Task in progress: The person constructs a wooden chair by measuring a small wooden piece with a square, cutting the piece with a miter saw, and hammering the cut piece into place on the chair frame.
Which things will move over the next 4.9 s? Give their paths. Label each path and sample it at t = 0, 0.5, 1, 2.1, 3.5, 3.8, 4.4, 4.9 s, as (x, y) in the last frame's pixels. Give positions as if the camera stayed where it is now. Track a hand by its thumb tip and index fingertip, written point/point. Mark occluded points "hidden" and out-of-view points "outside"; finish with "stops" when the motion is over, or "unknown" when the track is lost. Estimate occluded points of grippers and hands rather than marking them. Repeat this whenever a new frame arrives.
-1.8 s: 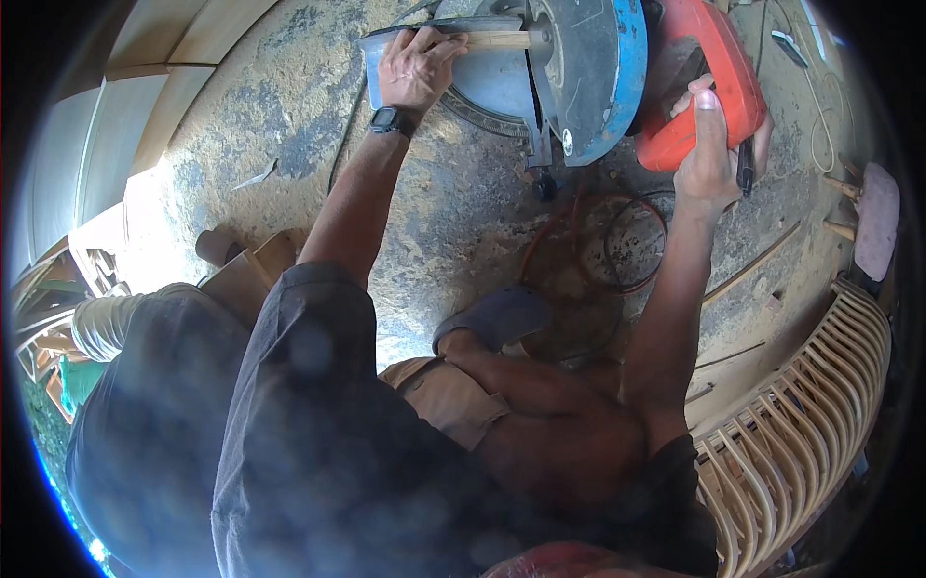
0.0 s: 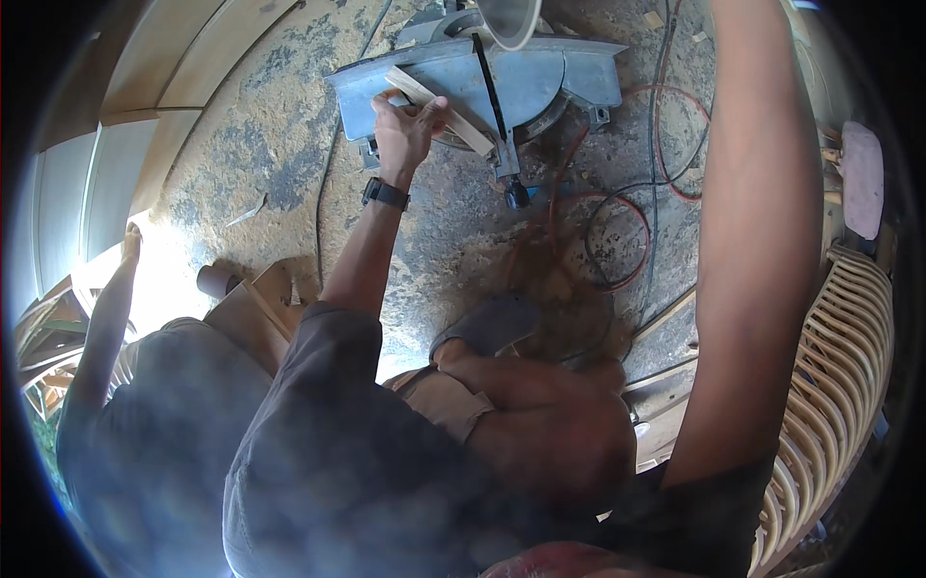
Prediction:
miter saw head with blue guard and red handle: hidden hidden (523, 20) (590, 53) (589, 57) (595, 53) (604, 62) (594, 62)
short square wooden stick: (440, 111) (455, 101) (493, 57) (480, 59) stops
black marker pen: hidden hidden hidden (727, 60) (729, 55) (736, 47) (743, 74) (733, 73)
left hand: (440, 100)/(400, 94) (415, 90)/(410, 72) (445, 72)/(440, 62) (455, 72)/(453, 62) (460, 74)/(456, 63) stops

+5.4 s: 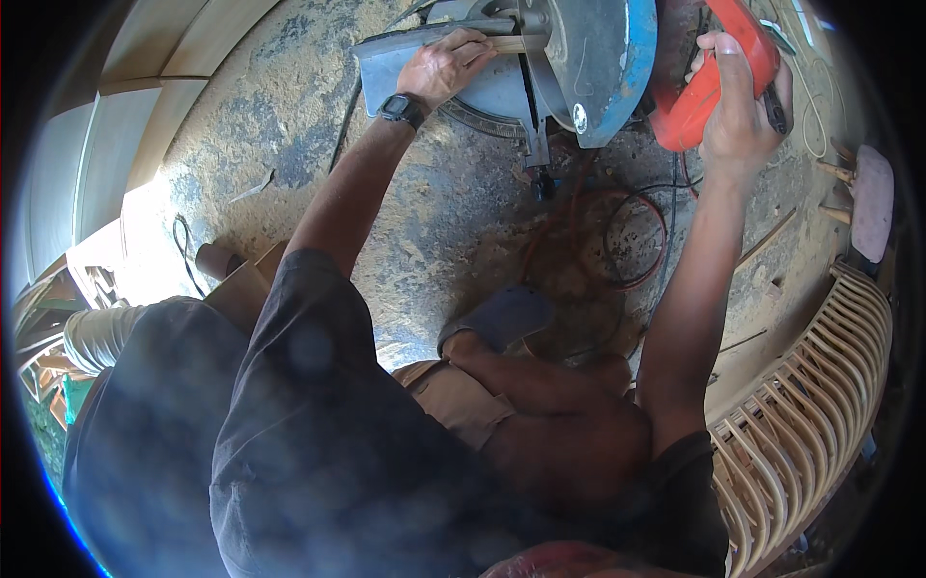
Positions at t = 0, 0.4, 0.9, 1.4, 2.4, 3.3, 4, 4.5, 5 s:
miter saw head with blue guard and red handle: (645, 66) (645, 66) (645, 67) (649, 67) (646, 72) (640, 74) (637, 80) stops
black marker pen: (774, 108) (776, 106) (776, 106) (780, 105) (775, 114) (767, 120) (756, 137) (749, 143) (747, 147)
right hand: (727, 42)/(730, 34) (727, 39)/(723, 28) (727, 40)/(722, 30) (731, 39)/(729, 32) (734, 53)/(725, 43) (721, 51)/(721, 43) (716, 69)/(723, 61) (710, 76)/(720, 64) (709, 78)/(716, 67)

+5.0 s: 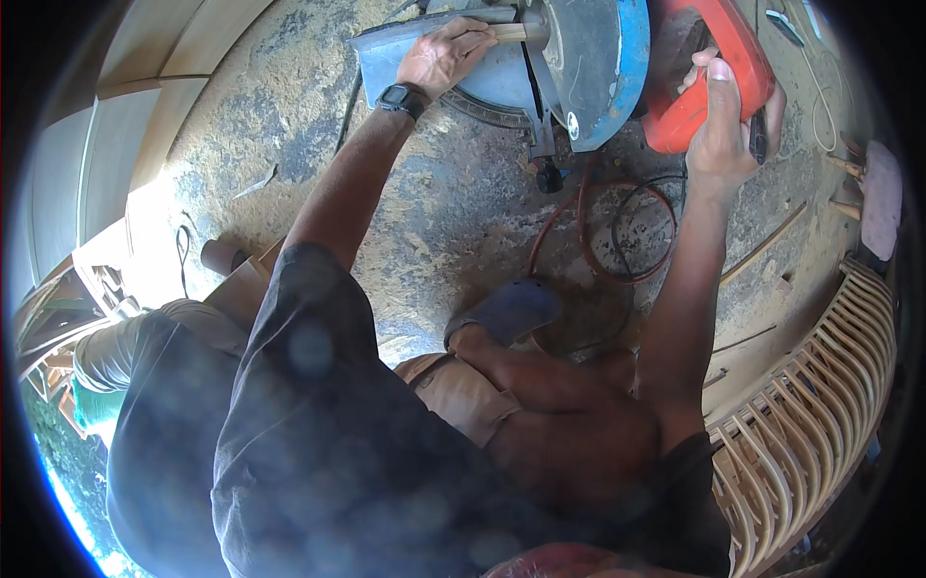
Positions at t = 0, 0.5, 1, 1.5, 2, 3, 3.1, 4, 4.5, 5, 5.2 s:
miter saw head with blue guard and red handle: (638, 71) (638, 71) (636, 73) (637, 74) (636, 73) (633, 73) (633, 73) (669, 42) outside outside hidden
short square wooden stick: (515, 32) (515, 33) (514, 32) (515, 33) (514, 32) (514, 32) (514, 32) (559, 34) stops
black marker pen: (758, 137) (755, 140) (751, 142) (749, 146) (747, 147) (741, 151) (740, 151) (803, 69) (752, 52) (721, 44) (711, 43)
left hand: (489, 46)/(492, 36) (490, 46)/(493, 37) (488, 46)/(494, 35) (488, 46)/(494, 36) (487, 45)/(494, 35) (487, 45)/(494, 35) (487, 45)/(494, 35) (493, 45)/(496, 37) (473, 60)/(462, 54) (470, 64)/(461, 58) (477, 62)/(463, 59)
right hand: (718, 66)/(724, 54) (711, 68)/(730, 59) (714, 74)/(726, 62) (715, 76)/(725, 61) (713, 78)/(724, 63) (709, 83)/(724, 67) (709, 84)/(723, 68) outside unknown

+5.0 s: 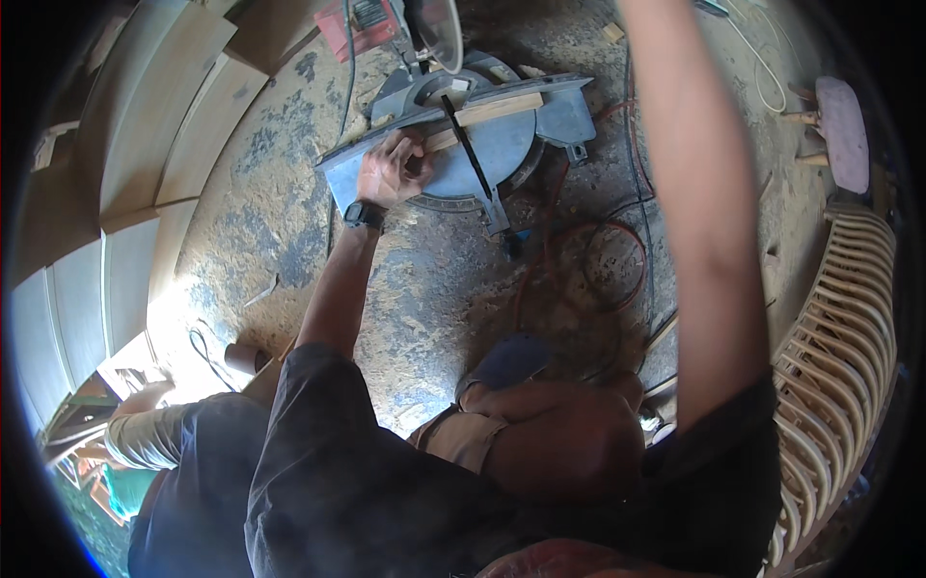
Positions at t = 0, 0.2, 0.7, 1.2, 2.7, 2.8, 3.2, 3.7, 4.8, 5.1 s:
miter saw head with blue guard and red handle: (431, 26) outside outside outside hidden hidden hidden hidden hidden hidden
short square wooden stick: (499, 108) (499, 108) (495, 121) (646, 272) (612, 523) (610, 525) (596, 513) (589, 535) (596, 514) (598, 521)
black marker pen: (637, 75) (630, 73) (534, 137) (658, 307) (617, 516) (615, 517) (582, 512) (573, 537) (581, 518) (585, 516)
left hand: (423, 158)/(414, 155) (429, 155)/(416, 156) (427, 154)/(414, 153) (427, 149)/(408, 150) (615, 505)/(622, 502) (612, 507)/(620, 504) (596, 518)/(606, 514) (591, 535)/(598, 527) (598, 516)/(603, 517) (602, 520)/(611, 528)

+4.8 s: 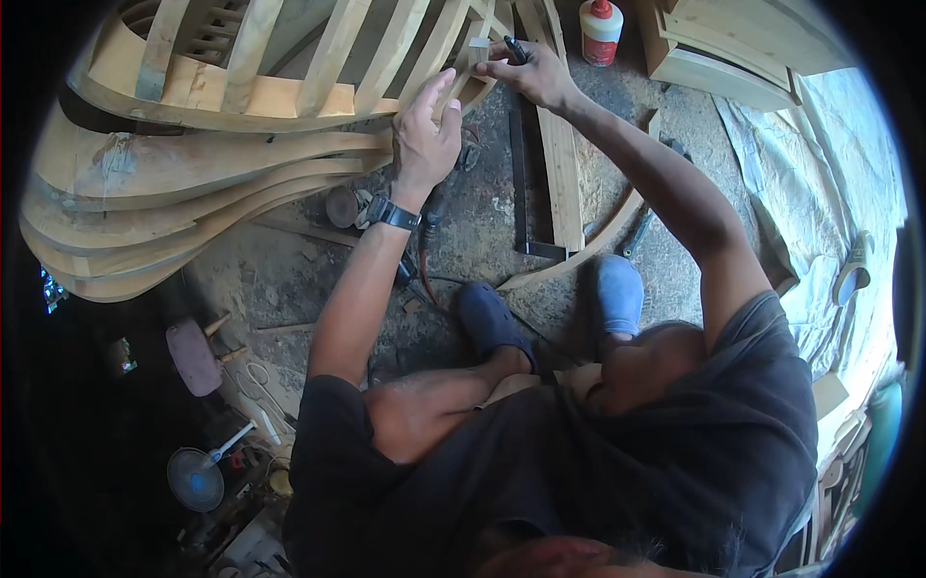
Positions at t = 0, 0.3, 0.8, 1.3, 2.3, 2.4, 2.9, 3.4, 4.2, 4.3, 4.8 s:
short square wooden stick: (470, 64) (463, 59) (462, 57) (468, 51) (467, 45) (469, 45) (474, 42) (464, 42) (474, 54) (475, 56) (483, 65)
black marker pen: (515, 51) (504, 44) (485, 50) (492, 58) (484, 54) (483, 55) (483, 50) (479, 40) (498, 38) (501, 37) (514, 37)
left hand: (458, 98)/(449, 67) (449, 79)/(424, 36) (485, 55)/(442, 29) (472, 47)/(458, 35) (474, 39)/(457, 41) (474, 40)/(455, 44) (475, 38)/(463, 46) (462, 38)/(467, 42) (449, 72)/(431, 36) (449, 107)/(430, 61) (467, 85)/(438, 41)
right hand: (482, 68)/(487, 65) (475, 63)/(480, 43) (474, 67)/(473, 44) (478, 64)/(467, 33) (471, 59)/(470, 36) (472, 60)/(471, 35) (472, 54)/(471, 37) (465, 54)/(458, 36) (481, 54)/(465, 42) (481, 53)/(465, 40) (484, 54)/(478, 40)

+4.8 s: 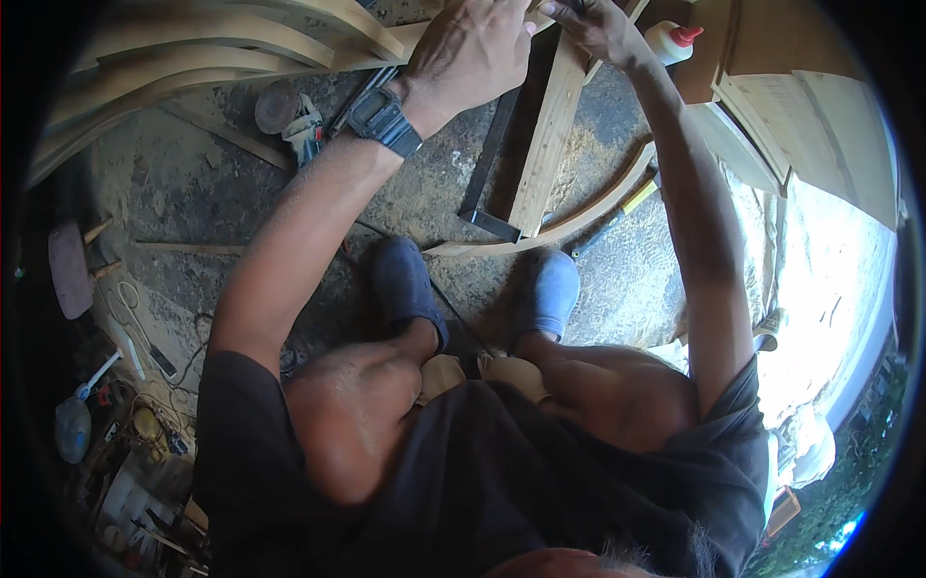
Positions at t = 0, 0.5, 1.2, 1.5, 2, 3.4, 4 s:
short square wooden stick: (538, 13) outside outside outside outside (503, 50) outside
black marker pen: (576, 6) (589, 0) (616, 10) (619, 3) (611, 8) (618, 87) (596, 146)
left hand: (526, 23)/outside outside outside outside outside (522, 53)/(504, 33) outside
right hand: (538, 4)/outside (520, 8)/outside (501, 12)/outside (495, 11)/outside (476, 11)/outside (516, 90)/(530, 59) (597, 181)/(615, 177)

